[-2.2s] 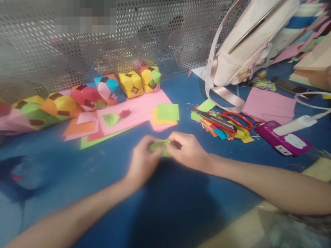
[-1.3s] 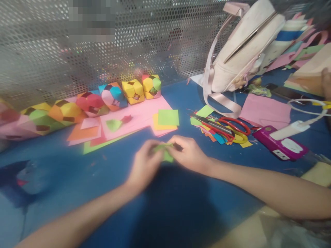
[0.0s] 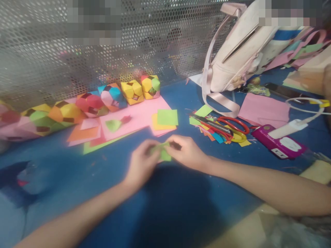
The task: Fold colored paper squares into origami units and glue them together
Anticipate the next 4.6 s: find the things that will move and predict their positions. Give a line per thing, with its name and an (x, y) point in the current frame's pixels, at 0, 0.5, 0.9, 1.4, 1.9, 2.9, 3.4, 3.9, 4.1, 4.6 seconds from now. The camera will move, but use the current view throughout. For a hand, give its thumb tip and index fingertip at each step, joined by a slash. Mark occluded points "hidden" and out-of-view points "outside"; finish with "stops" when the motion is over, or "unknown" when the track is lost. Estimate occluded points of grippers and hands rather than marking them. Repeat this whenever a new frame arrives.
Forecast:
green folded paper unit: (163, 152) (161, 153) (160, 153) (160, 153) (161, 151) (164, 156) (165, 158) (166, 160) (165, 160) (163, 153)
left hand: (160, 149)/(161, 148) (160, 150)/(161, 150) (158, 152)/(159, 151) (160, 152)/(159, 151) (159, 148)/(161, 145) (162, 150)/(164, 151) (163, 153)/(165, 155) (164, 154)/(167, 156) (163, 153)/(166, 155) (161, 150)/(161, 150)

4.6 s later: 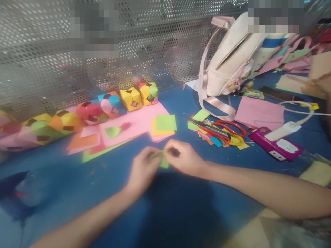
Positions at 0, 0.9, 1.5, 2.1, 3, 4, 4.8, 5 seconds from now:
green folded paper unit: (162, 159) (158, 154) (157, 156) (161, 158) (157, 160) hidden hidden hidden
dark blue hot glue gun: (13, 192) (13, 192) (13, 192) (13, 192) (13, 192) (13, 192) (97, 151) (112, 143)
left hand: (160, 156)/(161, 156) (157, 154)/(157, 154) (157, 154)/(154, 155) (160, 154)/(162, 155) (156, 159)/(159, 154) unknown
right hand: (166, 154)/(168, 157) (171, 135)/(168, 145) (163, 149)/(161, 146) (164, 150)/(165, 153) (162, 155)/(166, 157) (79, 202)/(75, 205) unknown

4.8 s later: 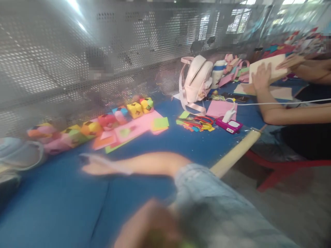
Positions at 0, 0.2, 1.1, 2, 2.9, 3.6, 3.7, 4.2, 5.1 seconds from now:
green folded paper unit: (168, 206) (160, 210) (147, 143) stops
dark blue hot glue gun: (115, 146) (125, 140) (163, 145) (163, 144) (162, 143) (163, 141) (163, 141) (163, 140) (162, 137)

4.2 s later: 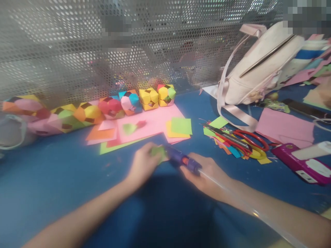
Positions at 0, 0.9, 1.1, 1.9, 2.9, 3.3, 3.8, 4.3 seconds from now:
green folded paper unit: (159, 153) (159, 152) (156, 150) (167, 177) (178, 196) (180, 196) (182, 199) (183, 199)
left hand: (161, 154)/(160, 154) (160, 153)/(160, 152) (157, 151)/(156, 148) (168, 175)/(166, 171) (181, 192)/(179, 192) (175, 184)/(176, 188) (177, 184)/(179, 192) (178, 185)/(179, 191)
right hand: (184, 168)/(186, 169) (184, 165)/(186, 168) (186, 163)/(187, 166) (181, 164)/(181, 155) (185, 190)/(188, 193) (183, 188)/(188, 190) (187, 189)/(187, 191) (192, 187)/(186, 192)

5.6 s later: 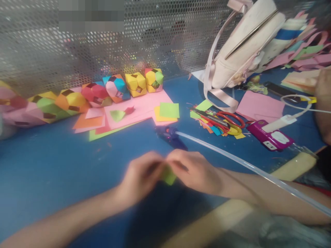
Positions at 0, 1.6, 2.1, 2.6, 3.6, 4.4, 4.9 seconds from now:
green folded paper unit: (169, 174) hidden (148, 146) (146, 147) (148, 146) stops
dark blue hot glue gun: (168, 134) (168, 134) (168, 135) (169, 146) (169, 148) (171, 147) (172, 146)
right hand: (171, 164)/(167, 165) (176, 164)/(183, 166) (170, 142)/(166, 138) (170, 152)/(172, 153) (171, 152)/(175, 153) stops

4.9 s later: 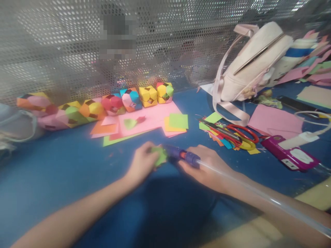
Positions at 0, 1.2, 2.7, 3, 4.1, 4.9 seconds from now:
green folded paper unit: (160, 156) (167, 167) (178, 184) (178, 184) (179, 186) (173, 176)
dark blue hot glue gun: (182, 156) (179, 148) stops
left hand: (160, 153)/(158, 154) (170, 162)/(165, 165) (173, 172)/(172, 178) (173, 172)/(173, 176) (173, 176)/(175, 179) (174, 172)/(172, 172)
right hand: (182, 159)/(185, 163) (184, 159)/(190, 153) (180, 175)/(183, 176) (185, 174)/(181, 178) (183, 174)/(183, 181) (181, 171)/(186, 179)

